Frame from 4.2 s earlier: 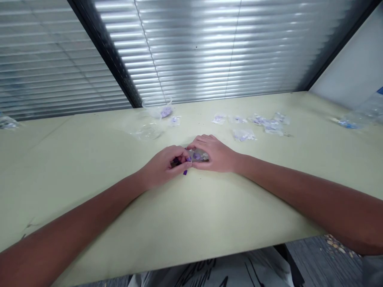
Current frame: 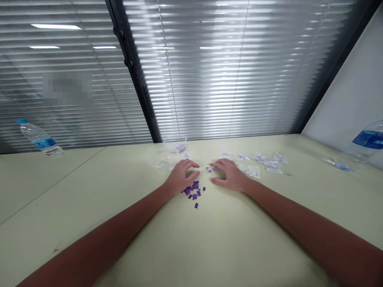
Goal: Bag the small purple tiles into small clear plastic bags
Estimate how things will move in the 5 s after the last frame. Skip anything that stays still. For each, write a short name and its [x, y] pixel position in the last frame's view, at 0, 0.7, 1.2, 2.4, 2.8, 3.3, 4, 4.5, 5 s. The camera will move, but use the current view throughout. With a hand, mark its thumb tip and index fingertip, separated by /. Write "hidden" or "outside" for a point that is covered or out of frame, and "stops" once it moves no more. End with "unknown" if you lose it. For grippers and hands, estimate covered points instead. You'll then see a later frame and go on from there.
small clear plastic bag: [212, 169] [219, 171] [219, 171] [211, 180] [211, 181] [212, 182] [210, 183] [208, 188] [208, 187]
small purple tile: hidden hidden hidden hidden hidden [184, 184] [188, 176] [200, 187] hidden
left hand: [199, 171]/[199, 169] [206, 176]/[209, 168] [204, 175]/[203, 177] [189, 186]/[186, 189] [187, 187]/[185, 187] [186, 187]/[184, 186] [190, 174]/[188, 180] [198, 182]/[196, 187] [199, 188]/[197, 188]
right hand: [212, 179]/[210, 166] [216, 179]/[213, 168] [213, 176]/[214, 168] [203, 190]/[204, 177] [203, 191]/[204, 177] [203, 191]/[204, 178] [202, 192]/[202, 178] [197, 200]/[200, 183] [199, 198]/[200, 183]

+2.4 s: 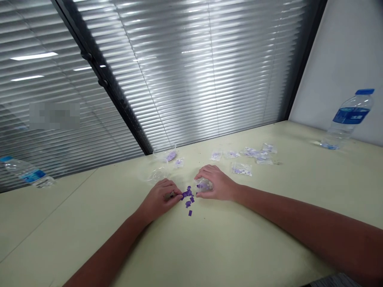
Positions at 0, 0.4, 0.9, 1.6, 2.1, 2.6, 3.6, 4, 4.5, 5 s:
small clear plastic bag: [204, 185] [205, 185] [205, 186] [204, 187] [202, 193] [202, 192] [200, 187] [183, 171] stops
small purple tile: hidden hidden [178, 193] [180, 185] [192, 194] hidden hidden hidden hidden hidden
left hand: [183, 195]/[181, 198] [181, 196]/[179, 196] [180, 196]/[179, 195] [181, 183]/[180, 189] [189, 190]/[189, 195] [192, 196]/[190, 195] [189, 200]/[195, 192] [181, 188]/[182, 175] [184, 192]/[185, 177] [188, 197]/[192, 195]
right hand: [196, 197]/[196, 182] [197, 197]/[196, 183] [197, 198]/[196, 184] [196, 199]/[195, 184] [191, 208]/[192, 190] [192, 205]/[192, 190] [194, 196]/[188, 183] [208, 169]/[207, 156] [213, 170]/[213, 165] [212, 170]/[213, 164]

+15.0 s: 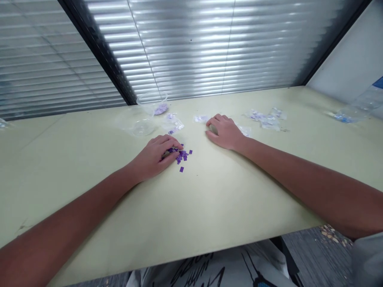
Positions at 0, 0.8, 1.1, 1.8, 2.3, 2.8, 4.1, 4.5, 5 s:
small clear plastic bag: [201, 119] [201, 119] [201, 119] [201, 119] [201, 119] [194, 117] [192, 117] [196, 117] [192, 129]
left hand: [178, 153]/[182, 151] [178, 153]/[182, 152] [178, 153]/[182, 152] [174, 146]/[174, 149] [175, 147]/[175, 152] [174, 147]/[174, 145] [173, 147]/[170, 133] [175, 148]/[176, 137] [177, 153]/[183, 140]
right hand: [209, 132]/[207, 128] [208, 132]/[207, 128] [207, 132]/[207, 128] [213, 120]/[209, 120] [208, 129]/[205, 122] [199, 137]/[195, 127] [197, 136]/[193, 125] [196, 136]/[193, 124] [189, 139]/[182, 131]

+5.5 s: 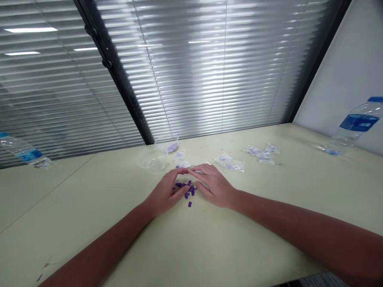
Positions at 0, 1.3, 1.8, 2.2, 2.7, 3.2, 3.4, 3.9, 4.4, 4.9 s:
small purple tile: hidden hidden hidden hidden [186, 188] [189, 180] [189, 180] hidden hidden hidden
left hand: [187, 186]/[189, 172] [192, 197]/[201, 179] [191, 195]/[199, 177] [185, 189]/[190, 181] [188, 188]/[187, 190] [187, 179]/[188, 184] [188, 179]/[188, 192] [187, 189]/[188, 189] [189, 182]/[189, 188] [183, 180]/[187, 177]
right hand: [197, 183]/[185, 172] [194, 186]/[194, 170] [194, 186]/[194, 169] [196, 183]/[195, 172] [195, 186]/[195, 174] [191, 193]/[190, 176] [190, 194]/[189, 177] [193, 186]/[193, 172] [191, 193]/[191, 176] [193, 188]/[191, 172]

